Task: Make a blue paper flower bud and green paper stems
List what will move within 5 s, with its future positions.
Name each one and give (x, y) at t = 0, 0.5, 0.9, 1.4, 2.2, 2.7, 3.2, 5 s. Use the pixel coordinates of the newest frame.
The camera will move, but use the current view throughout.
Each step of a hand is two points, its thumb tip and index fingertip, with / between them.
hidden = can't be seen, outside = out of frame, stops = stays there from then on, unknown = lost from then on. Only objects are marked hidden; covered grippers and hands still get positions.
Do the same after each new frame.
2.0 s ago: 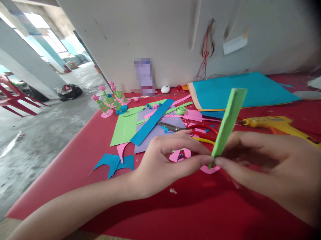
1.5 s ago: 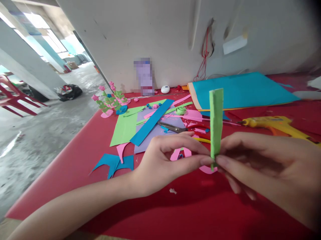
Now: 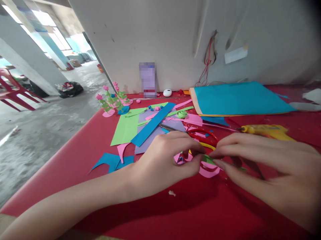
folded green paper strip: (211, 161) (219, 162) (207, 167) (209, 156) (195, 180) (187, 174) (213, 166) (207, 150)
left hand: (202, 155)/(208, 157) (215, 164)/(216, 149) (204, 156)/(206, 155) (207, 159)/(213, 155) (217, 193)/(219, 196) (215, 176)/(235, 184) (205, 159)/(230, 170) (195, 147)/(195, 156)
right hand: (219, 159)/(215, 154) (216, 162)/(216, 161) (208, 161)/(209, 163) (208, 164)/(210, 161) (217, 193)/(225, 190) (225, 172)/(232, 165) (252, 173)/(245, 170) (224, 167)/(226, 165)

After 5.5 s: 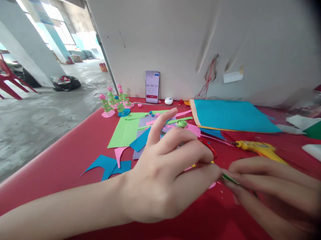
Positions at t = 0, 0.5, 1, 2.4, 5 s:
folded green paper strip: (225, 176) (220, 174) (223, 184) (233, 174) (223, 180)
left hand: (207, 162)/(213, 175) (211, 170)/(212, 171) (220, 178)/(222, 185) (214, 170)/(226, 169) (209, 167)/(211, 176)
right hand: (246, 209)/(248, 217) (228, 184)/(229, 185) (236, 189)/(241, 193) unknown

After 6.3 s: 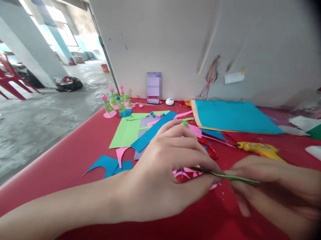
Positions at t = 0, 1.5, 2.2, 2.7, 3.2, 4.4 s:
folded green paper strip: (224, 176) (232, 174) (229, 174) (229, 173) (228, 181) (196, 153)
left hand: (216, 174)/(220, 177) (223, 178)/(226, 162) (217, 168)/(219, 174) (209, 162)/(220, 169) (225, 183)/(220, 162) (200, 155)/(194, 161)

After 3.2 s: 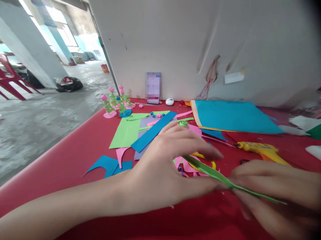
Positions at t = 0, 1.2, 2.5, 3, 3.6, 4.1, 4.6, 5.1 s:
folded green paper strip: (229, 183) (196, 154) (207, 149) (213, 158) (212, 146) (199, 149) (185, 155) (184, 154)
left hand: (226, 185)/(221, 164) (200, 156)/(194, 162) (190, 155)/(189, 155) (193, 159)/(195, 163) (190, 160)/(200, 162) (186, 150)/(187, 138) (194, 163)/(194, 155) (194, 163)/(194, 161)
right hand: (236, 196)/(228, 191) (202, 156)/(205, 163) (202, 155)/(203, 158) (196, 162)/(197, 167) (196, 159)/(195, 160) (196, 159)/(194, 162) (193, 163)/(194, 165) (193, 164)/(195, 167)

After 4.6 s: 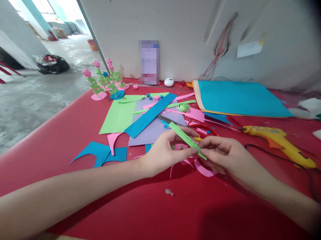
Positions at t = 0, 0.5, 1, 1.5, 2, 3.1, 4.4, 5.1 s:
folded green paper strip: (188, 140) (187, 139) (190, 139) (190, 138) (184, 134) (187, 140) (189, 139) (190, 144)
left hand: (200, 149)/(201, 140) (200, 149)/(200, 147) (200, 153)/(202, 149) (203, 153)/(202, 151) (195, 141)/(196, 140) (199, 143)/(200, 145) (199, 151)/(204, 150) (198, 151)/(208, 156)
right hand: (199, 150)/(198, 152) (198, 150)/(201, 154) (199, 154)/(205, 158) (199, 154)/(203, 158) (197, 150)/(197, 149) (210, 149)/(206, 145) (201, 153)/(198, 161) (200, 157)/(208, 170)

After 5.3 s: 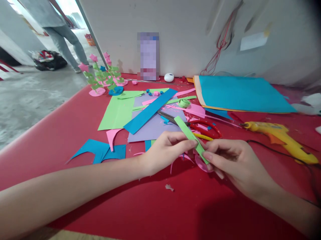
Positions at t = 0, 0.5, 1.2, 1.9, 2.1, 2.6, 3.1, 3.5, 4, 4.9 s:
folded green paper strip: (192, 139) (191, 141) (194, 138) (192, 139) (192, 139) (194, 142) (197, 146) (196, 150) stops
left hand: (197, 142)/(209, 149) (201, 150)/(207, 147) (200, 143)/(202, 147) (199, 145)/(203, 144) (201, 146)/(205, 145) (201, 147)/(204, 146) (201, 150)/(208, 147) (199, 150)/(206, 150) (194, 140)/(203, 152) (201, 149)/(207, 148)
right hand: (200, 152)/(208, 165) (203, 156)/(212, 170) (201, 152)/(208, 164) (200, 152)/(207, 161) (199, 150)/(202, 158) (201, 152)/(204, 165) (201, 152)/(205, 167) (199, 158)/(207, 169) (202, 157)/(211, 170) (201, 152)/(206, 168)

